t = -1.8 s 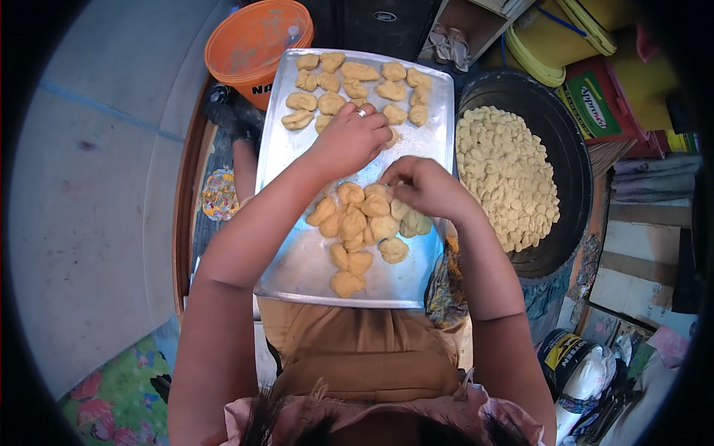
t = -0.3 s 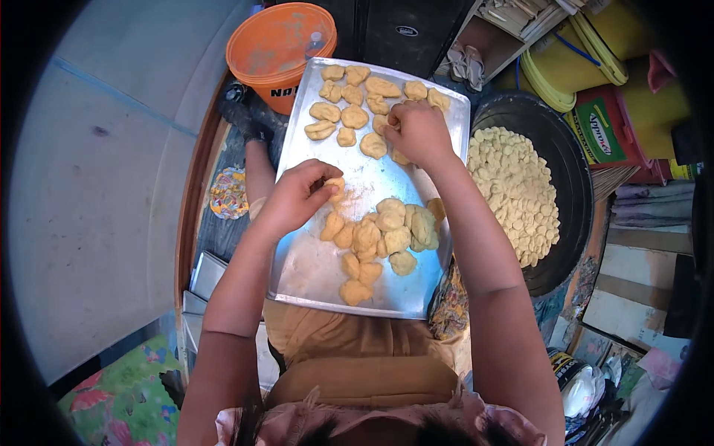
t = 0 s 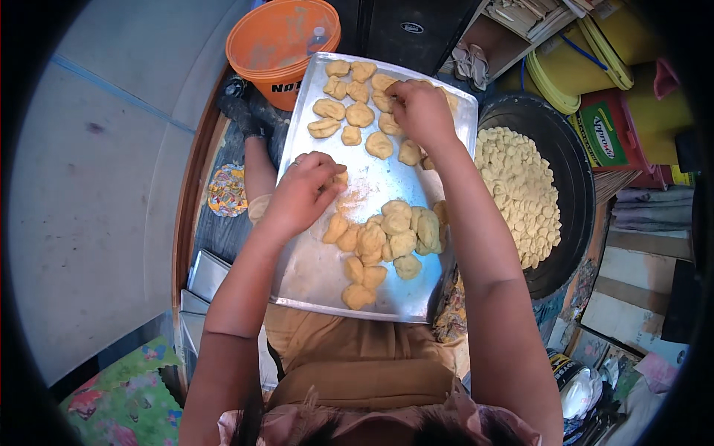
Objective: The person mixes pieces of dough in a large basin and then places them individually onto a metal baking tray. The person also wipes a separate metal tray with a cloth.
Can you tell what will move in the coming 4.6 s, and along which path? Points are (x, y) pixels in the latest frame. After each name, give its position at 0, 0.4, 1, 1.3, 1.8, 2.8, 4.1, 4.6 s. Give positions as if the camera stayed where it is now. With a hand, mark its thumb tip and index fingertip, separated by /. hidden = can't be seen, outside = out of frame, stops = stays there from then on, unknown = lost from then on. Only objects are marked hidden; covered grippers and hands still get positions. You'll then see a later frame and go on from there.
dough piece: (339, 176) (327, 153) hidden hidden hidden (320, 152) stops
dough piece: hidden hidden hidden (364, 186) (379, 172) stops
dough piece: hidden hidden hidden hidden (413, 195) (407, 180) (403, 176) (405, 174)
left hand: (339, 185)/(343, 169) (319, 159)/(332, 146) (330, 168)/(339, 149) (341, 165)/(354, 151) (367, 172)/(378, 161) (387, 225)/(396, 214) (330, 204)/(339, 185) (346, 206)/(356, 189)
right hand: (393, 102)/(393, 96) (370, 212)/(369, 181) (346, 180)/(357, 161) (368, 199)/(366, 178) (412, 200)/(409, 193) (438, 240)/(430, 229) (413, 188)/(407, 178) (416, 128)/(421, 118)

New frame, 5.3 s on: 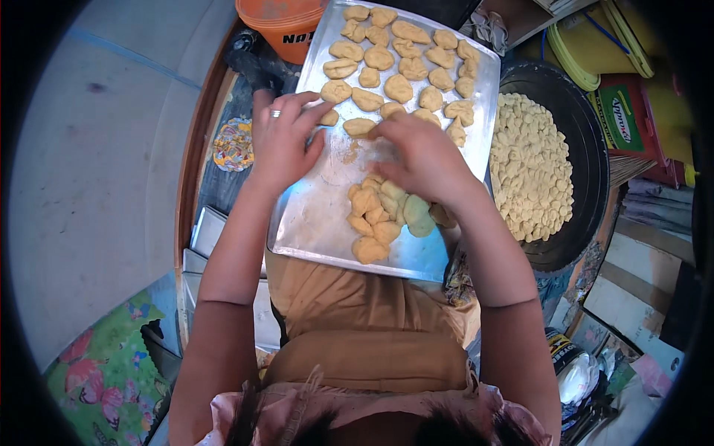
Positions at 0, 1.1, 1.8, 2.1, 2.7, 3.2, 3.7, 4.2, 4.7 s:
dough piece: hidden hidden (439, 201) (356, 156) (363, 159) (360, 157) (357, 155) stops
left hand: (324, 128)/(334, 108) (414, 156)/(424, 148) (371, 221)/(387, 198) (348, 207)/(354, 189) (337, 163)/(350, 148) (375, 169)/(387, 156) (389, 175)/(398, 158) (386, 233)/(399, 220) (303, 177)/(302, 165)
right hand: (377, 158)/(377, 140) (446, 155)/(455, 141) (427, 214)/(428, 187) (362, 171)/(366, 146) (387, 184)/(398, 157) (419, 176)/(424, 159) (442, 206)/(440, 191) (454, 203)/(458, 188) (347, 190)/(354, 175)

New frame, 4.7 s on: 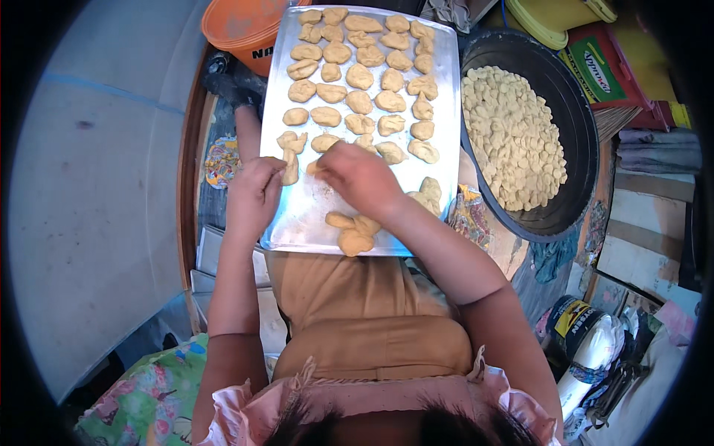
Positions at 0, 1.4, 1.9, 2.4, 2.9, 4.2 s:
dough piece: hidden (402, 211) (434, 185) (413, 173) stops
left hand: (283, 174)/(281, 163) (348, 187)/(357, 174) (400, 191)/(410, 176) (332, 235)/(337, 214) (294, 206)/(293, 186) (293, 205)/(294, 187)
right hand: (324, 177)/(329, 162) (408, 211)/(405, 196) (430, 194)/(434, 175) (411, 241)/(403, 232) (358, 212)/(348, 205) (368, 242)/(357, 229)

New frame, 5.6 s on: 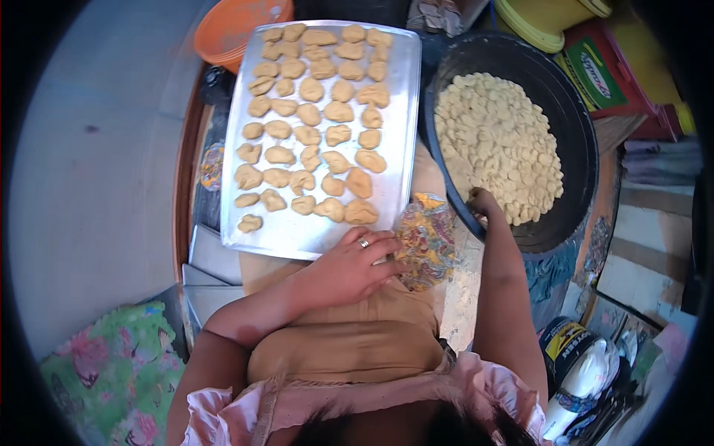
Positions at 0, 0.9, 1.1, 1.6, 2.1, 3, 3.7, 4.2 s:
metal baking tray with dough: (320, 138) (320, 138) (320, 138) (320, 138) (320, 138) (320, 138) (327, 148) (282, 164)
empty metal tray: hidden hidden hidden hidden hidden hidden (184, 315) (226, 317)
left hand: (383, 279)/(401, 264) (274, 238)/(275, 220) (286, 234)/(287, 217) (302, 238)/(304, 221) (331, 244)/(340, 231) (339, 246)/(346, 231) (222, 229)/(214, 218) (269, 289)/(258, 278)
right hand: (471, 199)/(470, 192) (305, 241)/(293, 222) (315, 236)/(313, 216) (348, 251)/(335, 226) (363, 246)/(361, 237) (377, 152)/(382, 127) (353, 45)/(367, 19) (241, 301)/(228, 298)

